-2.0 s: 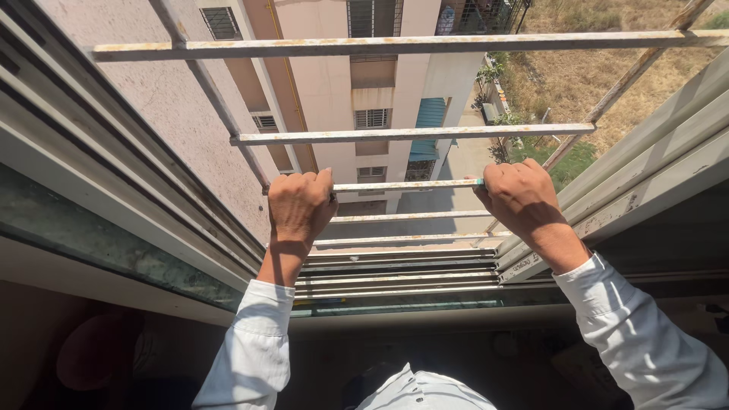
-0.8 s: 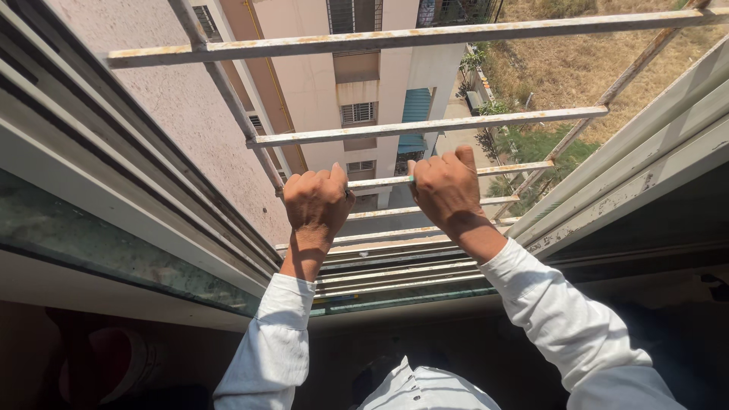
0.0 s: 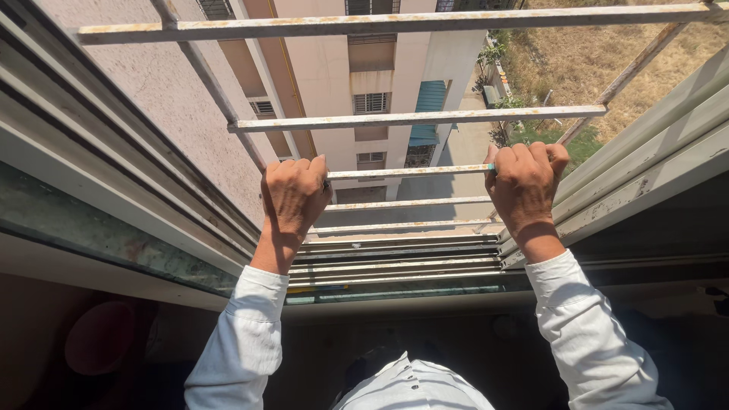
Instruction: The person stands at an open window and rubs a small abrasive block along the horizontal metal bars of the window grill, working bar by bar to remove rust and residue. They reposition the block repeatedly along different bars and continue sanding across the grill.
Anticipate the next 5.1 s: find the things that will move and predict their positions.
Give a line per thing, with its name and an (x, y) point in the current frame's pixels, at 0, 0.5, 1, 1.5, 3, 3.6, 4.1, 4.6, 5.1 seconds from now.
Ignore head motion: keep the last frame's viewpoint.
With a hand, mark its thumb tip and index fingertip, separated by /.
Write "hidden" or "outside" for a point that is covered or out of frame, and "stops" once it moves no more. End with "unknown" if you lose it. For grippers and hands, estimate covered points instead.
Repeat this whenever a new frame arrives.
teal-backed sandpaper piece: (491, 167) (493, 163) (491, 158) (330, 169) (432, 155) (467, 159) (490, 157) stops
left hand: (318, 165)/(315, 181) (460, 162)/(454, 169) (315, 163)/(316, 170) (317, 162)/(313, 175) (307, 163)/(309, 172) (306, 163)/(304, 174) (437, 153)/(434, 167) (313, 159)/(309, 173) (321, 161)/(312, 170)
right hand: (490, 150)/(502, 171) (491, 147)/(503, 166) (486, 141)/(497, 160) (340, 167)/(351, 172) (430, 147)/(443, 161) (473, 147)/(478, 158) (490, 140)/(495, 152) (491, 143)/(495, 154) (342, 167)/(350, 170)

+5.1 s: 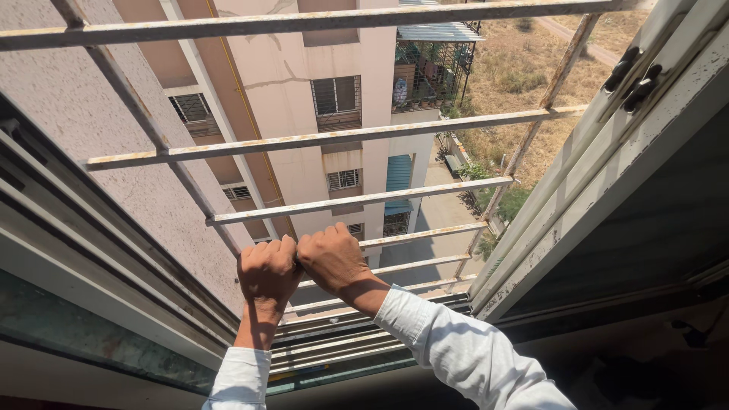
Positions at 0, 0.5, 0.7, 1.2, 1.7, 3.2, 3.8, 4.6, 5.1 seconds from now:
teal-backed sandpaper piece: (439, 232) (439, 232) (439, 232) (440, 233) (378, 240) (440, 233) stops
dark gray sandpaper piece: (295, 259) (295, 259) (310, 257) (347, 253) (300, 261) (330, 256) (328, 256) (326, 256) (390, 246)
left hand: (297, 248)/(288, 258) (286, 253)/(288, 257) (329, 242)/(330, 254) (335, 242)/(333, 254) (289, 252)/(289, 259) (316, 243)/(318, 256) (288, 246)/(284, 258) (314, 251)/(313, 256) (375, 244)/(376, 250)
right hand: (315, 251)/(323, 254) (441, 222)/(446, 230) (438, 221)/(444, 230) (442, 226)/(449, 234) (384, 243)/(390, 245) (441, 227)/(447, 233) (315, 253)/(322, 256) (440, 221)/(444, 226) (441, 224)/(447, 231)

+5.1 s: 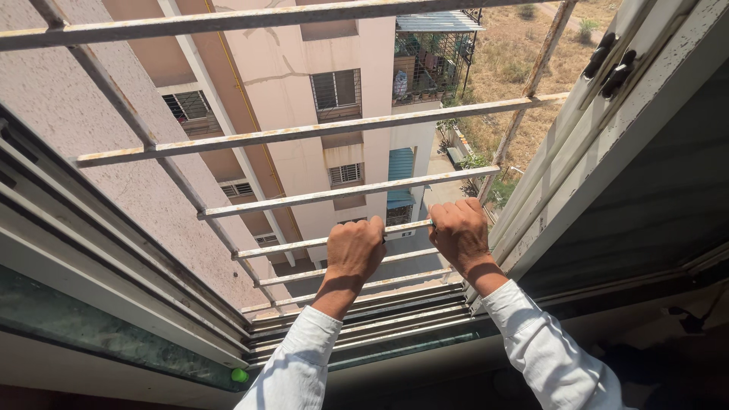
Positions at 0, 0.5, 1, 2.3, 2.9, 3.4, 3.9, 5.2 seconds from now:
teal-backed sandpaper piece: (433, 222) (374, 231) (361, 235) (428, 222) (294, 247) (427, 223) (429, 221) (431, 214)
dark gray sandpaper piece: (384, 236) (291, 252) (290, 254) (288, 252) (288, 251) (288, 251) hidden (293, 245)
left hand: (370, 234)/(370, 240) (286, 243)/(282, 247) (275, 244)/(278, 254) (278, 244)/(277, 251) (284, 239)/(279, 252) (280, 245)/(280, 251) (348, 232)/(350, 241) (285, 225)/(286, 238)
right hand: (433, 214)/(439, 220) (378, 227)/(384, 232) (372, 227)/(376, 238) (429, 213)/(433, 218) (308, 244)/(315, 248) (431, 214)/(437, 221) (430, 215)/(432, 216) (435, 217)/(435, 204)

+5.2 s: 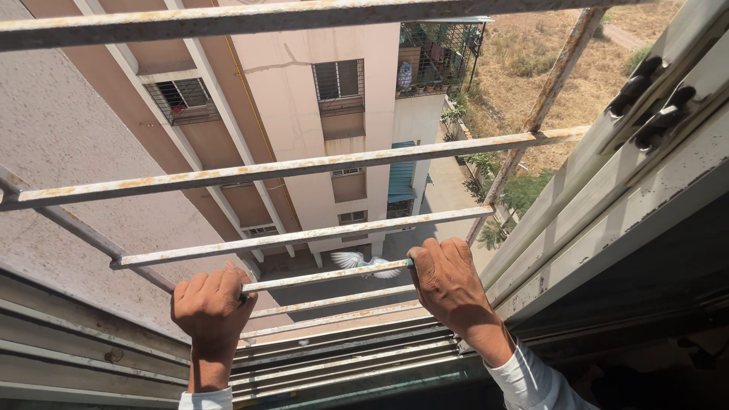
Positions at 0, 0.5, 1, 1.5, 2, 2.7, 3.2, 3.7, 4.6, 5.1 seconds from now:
teal-backed sandpaper piece: (410, 263) (403, 269) (392, 323) (342, 296) (343, 313) (344, 314) (343, 312) (342, 307) (334, 307) (334, 305)
dark gray sandpaper piece: (244, 294) (232, 304) (225, 308) (221, 310) (258, 330) (294, 322) hidden hidden (295, 312) (293, 316)
left hand: (235, 269)/(235, 285) (254, 298)/(227, 290) (226, 305)/(221, 289) (206, 314)/(222, 289) (253, 323)/(256, 305) (300, 339)/(291, 318) (311, 321)/(301, 311) (305, 310)/(297, 312) (293, 325)/(289, 318) (294, 318)/(292, 309)
right hand: (415, 265)/(414, 253) (400, 282)/(398, 252) (408, 317)/(391, 308) (359, 306)/(341, 291) (357, 324)/(340, 302) (354, 319)/(342, 304) (350, 314)/(345, 304) (332, 314)/(354, 306) (333, 311)/(337, 308) (331, 302)/(341, 308)

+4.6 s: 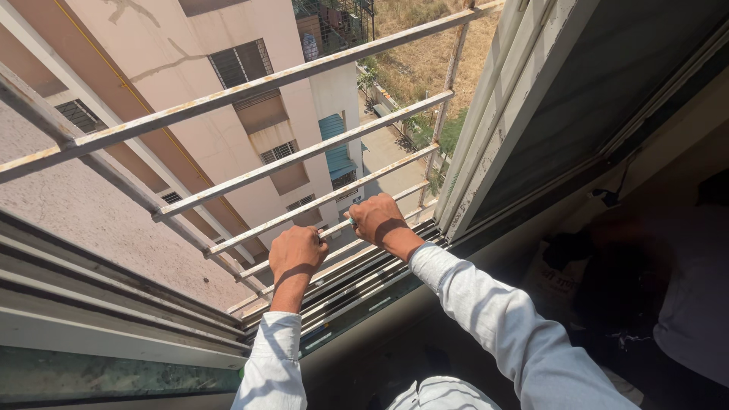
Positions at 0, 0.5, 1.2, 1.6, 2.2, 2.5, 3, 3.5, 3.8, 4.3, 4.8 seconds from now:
teal-backed sandpaper piece: (351, 220) (350, 219) (334, 226) (398, 193) (398, 193) (397, 194) (397, 195) (312, 238) (398, 194) stops
dark gray sandpaper piece: (320, 233) (320, 237) (320, 236) (321, 236) hidden hidden hidden hidden (299, 247) hidden hidden
left hand: (323, 243)/(317, 241) (322, 238)/(317, 234) (325, 240)/(316, 238) (324, 237)/(313, 238) (332, 232)/(326, 230) (399, 194)/(394, 198) (294, 245)/(292, 247) (300, 247)/(294, 246) (298, 245)/(294, 246) (323, 234)/(319, 234) (343, 226)/(337, 225)
right hand: (351, 223)/(354, 220) (347, 217)/(357, 220) (341, 218)/(347, 224) (404, 189)/(407, 194) (403, 184)/(408, 192) (403, 184)/(407, 190) (401, 193)/(405, 198) (323, 232)/(329, 235) (405, 188)/(409, 192) stops

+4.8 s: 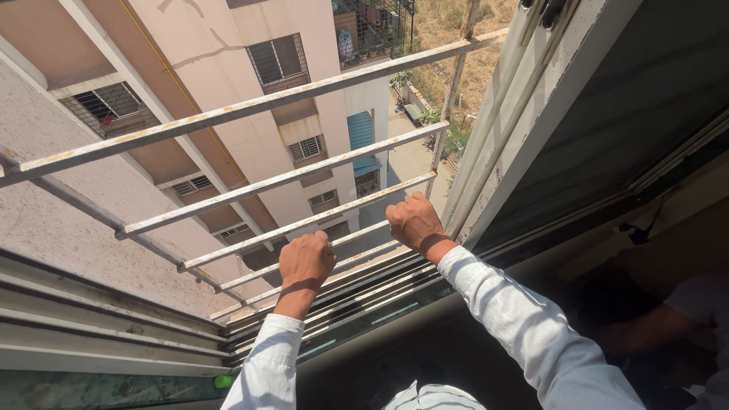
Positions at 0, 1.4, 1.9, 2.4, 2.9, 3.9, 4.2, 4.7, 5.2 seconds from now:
dark gray sandpaper piece: hidden hidden (279, 266) (276, 268) (272, 269) (349, 238) (309, 258) (306, 266) (303, 265)
left hand: (328, 250)/(322, 248) (352, 237)/(351, 238) (279, 264)/(270, 263) (265, 258)/(259, 266) (271, 267)/(265, 267) (344, 234)/(341, 238) (307, 252)/(300, 256) (308, 265)/(302, 256) (314, 264)/(295, 266)
right hand: (396, 214)/(398, 221) (391, 219)/(392, 223) (391, 217)/(393, 221) (274, 268)/(280, 270) (392, 217)/(396, 220) (392, 219)/(396, 223) (391, 220)/(396, 225) (385, 227)/(389, 228) (381, 229)/(382, 228)

